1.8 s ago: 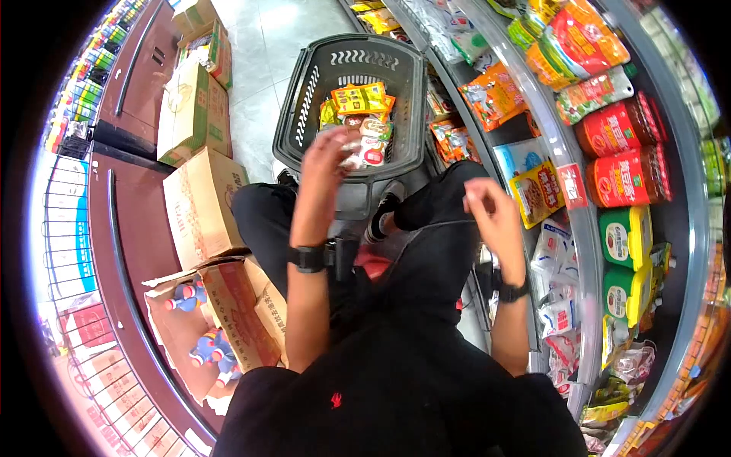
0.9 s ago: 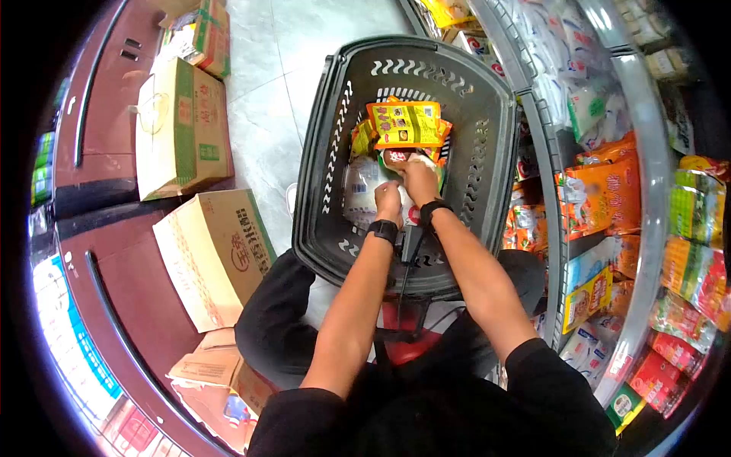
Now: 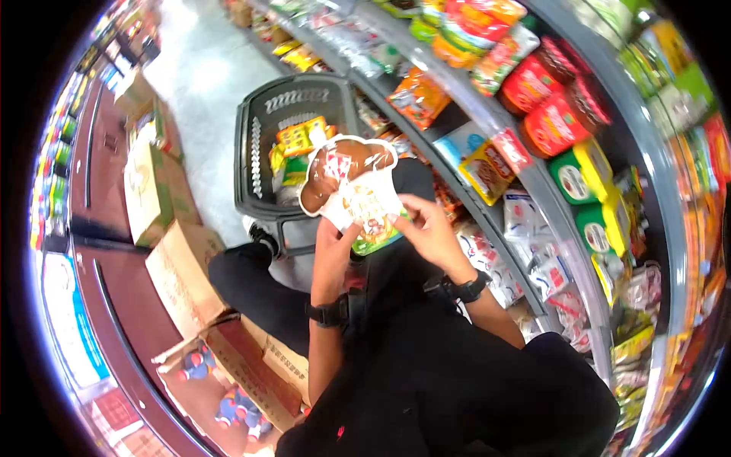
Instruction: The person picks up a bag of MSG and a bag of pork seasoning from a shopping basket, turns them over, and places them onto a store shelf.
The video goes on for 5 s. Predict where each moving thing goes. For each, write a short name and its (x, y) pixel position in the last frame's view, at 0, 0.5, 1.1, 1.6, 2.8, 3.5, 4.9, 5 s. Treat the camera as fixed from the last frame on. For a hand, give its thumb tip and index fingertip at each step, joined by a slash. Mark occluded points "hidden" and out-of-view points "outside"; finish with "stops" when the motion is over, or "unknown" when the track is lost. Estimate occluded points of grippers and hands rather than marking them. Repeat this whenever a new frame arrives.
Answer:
mushroom-shaped spouted sauce pouch: (353, 189) (416, 268) (414, 283) (403, 193) (415, 90) stops
small white packet with red logo: (328, 178) (328, 178) (328, 178) (328, 178) (328, 178) hidden (552, 311) (567, 327)
left hand: (361, 219)/(352, 199) (426, 251)/(422, 235) (425, 281)/(416, 259) (402, 218)/(388, 208) (262, 126)/(277, 137) (323, 174)/(322, 181) (529, 312)/(530, 295) (548, 325)/(553, 310)
right hand: (391, 217)/(388, 202) (473, 265)/(467, 262) (463, 288)/(454, 280) (427, 209)/(424, 207) (288, 103)/(292, 106) (316, 170)/(316, 165) (538, 320)/(539, 312) (553, 334)/(553, 327)

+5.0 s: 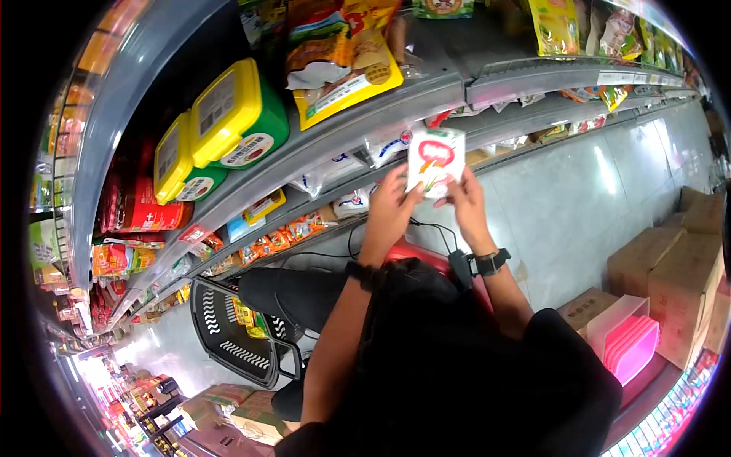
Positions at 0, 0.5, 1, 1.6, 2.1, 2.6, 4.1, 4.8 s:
green and yellow dumpling seasoning packet: (258, 323) (258, 323) (258, 323) (258, 323) (257, 324) (205, 360) (245, 359) (222, 335)
left hand: (422, 188)/(410, 164) (411, 198)/(414, 185) (232, 386)/(230, 376) (217, 360)/(219, 357) (264, 334)/(271, 333) (217, 386)/(215, 374) (261, 396)/(252, 393) (253, 380)/(240, 369)
right hand: (450, 175)/(444, 164) (495, 94)/(495, 92) (329, 245)/(322, 239) (219, 345)/(218, 345) (257, 327)/(256, 325) (185, 352)/(185, 353) (249, 384)/(242, 374) (242, 367)/(244, 357)

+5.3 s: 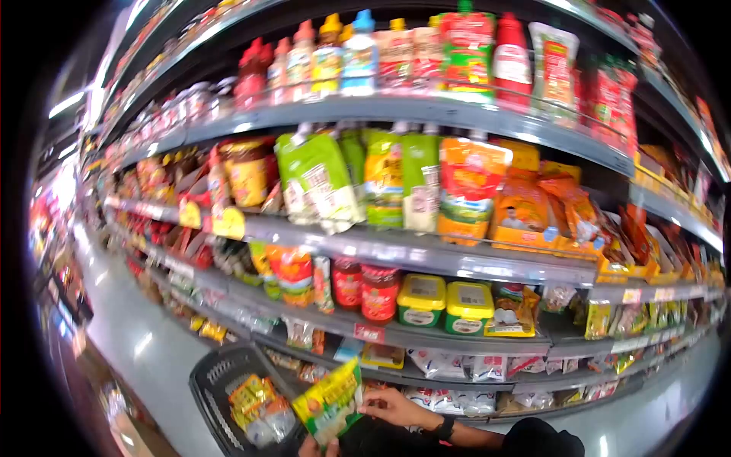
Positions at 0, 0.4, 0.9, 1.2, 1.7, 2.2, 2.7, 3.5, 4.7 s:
green and yellow dumpling seasoning packet: (330, 402) (283, 446) (295, 430) (341, 402) (359, 352) (350, 344) stops
clear bag of white MSG: (277, 424) (277, 424) (277, 424) (277, 424) (277, 424) (277, 424) (277, 424) (261, 411) (323, 402)
left hand: (335, 440)/(327, 427) (302, 451)/(287, 439) (334, 432)/(321, 420) (343, 422)/(340, 419) (331, 390)/(326, 383) (232, 400)/(230, 399) (270, 420)/(277, 427) (253, 426)/(253, 421) (333, 438)/(325, 431)
right hand: (361, 409)/(362, 408) (334, 456)/(320, 448) (359, 446)/(350, 433) (368, 403)/(366, 404) (374, 357)/(374, 356) (222, 382)/(222, 383) (274, 415)/(270, 408) (277, 401)/(272, 397) (353, 407)/(345, 399)

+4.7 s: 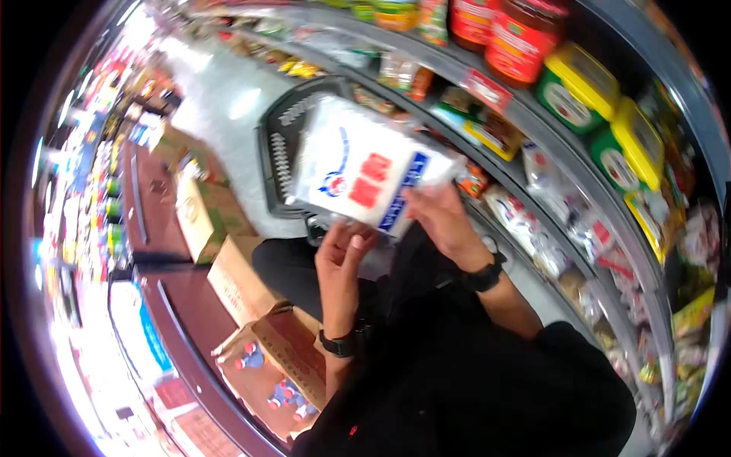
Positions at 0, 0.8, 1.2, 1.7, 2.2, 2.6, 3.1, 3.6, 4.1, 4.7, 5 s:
clear bag of white MSG: (368, 169) (549, 195) (545, 185) (541, 163) stops
clear bag of white MSG: (322, 182) (322, 182) (322, 182) (322, 182) (322, 182) (316, 175) (274, 149) (283, 183) (296, 216) (293, 245) (306, 235)
left hand: (354, 233)/(354, 215) (556, 196)/(548, 172) (523, 191)/(523, 177) (353, 172)/(356, 159) (259, 176)/(269, 173) (312, 178)/(316, 180) (273, 184)/(265, 172) (283, 201)/(296, 190) (323, 211)/(315, 185) (273, 233)/(317, 184) (289, 227)/(323, 187)
right hand: (407, 193)/(405, 174) (580, 191)/(579, 186) (611, 178)/(606, 177) (520, 161)/(519, 175) (290, 153)/(293, 149) (324, 188)/(336, 183) (279, 130)/(276, 136) (335, 173)/(338, 142) (349, 274)/(330, 262) (337, 330)/(326, 329) (344, 302)/(330, 290)

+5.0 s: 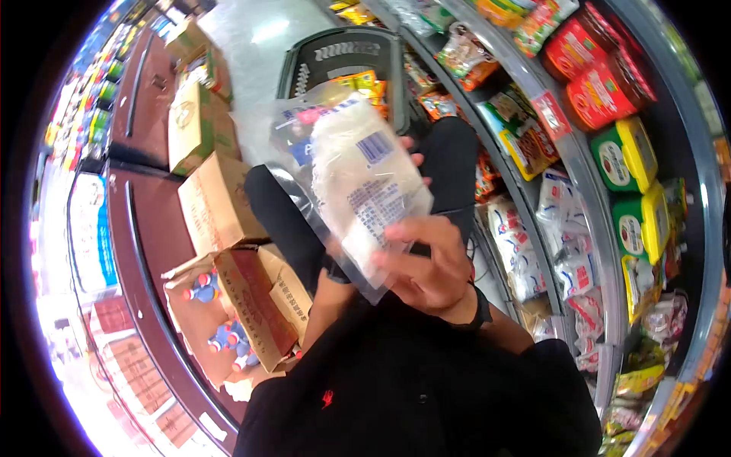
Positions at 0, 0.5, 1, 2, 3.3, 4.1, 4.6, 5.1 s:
clear bag of white MSG: (356, 177) (493, 197) hidden hidden hidden (472, 279) (457, 277) (476, 287)
left hand: (331, 160)/(385, 133) (500, 207)/(496, 184) (598, 230)/(599, 228) (272, 58)/(286, 61) (327, 89)/(337, 90) (421, 204)/(421, 200) (435, 213)/(430, 211) (470, 224)/(470, 221)
right hand: (378, 268)/(377, 251) (531, 234)/(535, 219) (618, 265)/(615, 256) (325, 70)/(328, 70) (440, 129)/(433, 128) (466, 290)/(471, 294) (451, 283)/(453, 285) (477, 294)/(475, 292)

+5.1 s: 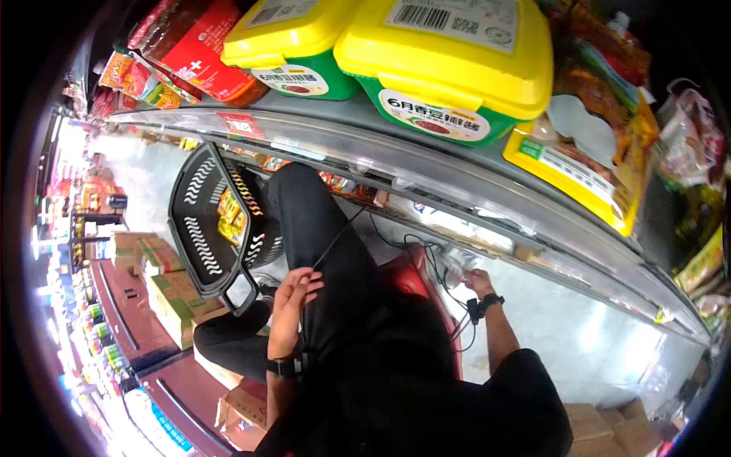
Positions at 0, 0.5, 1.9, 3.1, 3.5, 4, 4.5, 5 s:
clear bag of white MSG: (459, 267) (439, 288) hidden hidden hidden hidden hidden hidden
orange pork rib seasoning bag: (248, 218) (248, 218) (248, 218) (164, 246) (140, 293) (125, 329) (136, 391) (60, 328)
left hand: (304, 278)/(312, 270) (404, 322)/(415, 297) (188, 244)/(194, 236) (156, 267)/(163, 259) (142, 314)/(145, 302) (152, 337)/(156, 313) (141, 364)/(133, 356) (87, 345)/(83, 322)
right hand: (464, 274)/(463, 273) (464, 311)/(472, 301) (203, 234)/(199, 210) (163, 228)/(168, 223) (148, 301)/(148, 279) (155, 387)/(126, 348) (178, 426)/(159, 425) (110, 363)/(97, 345)

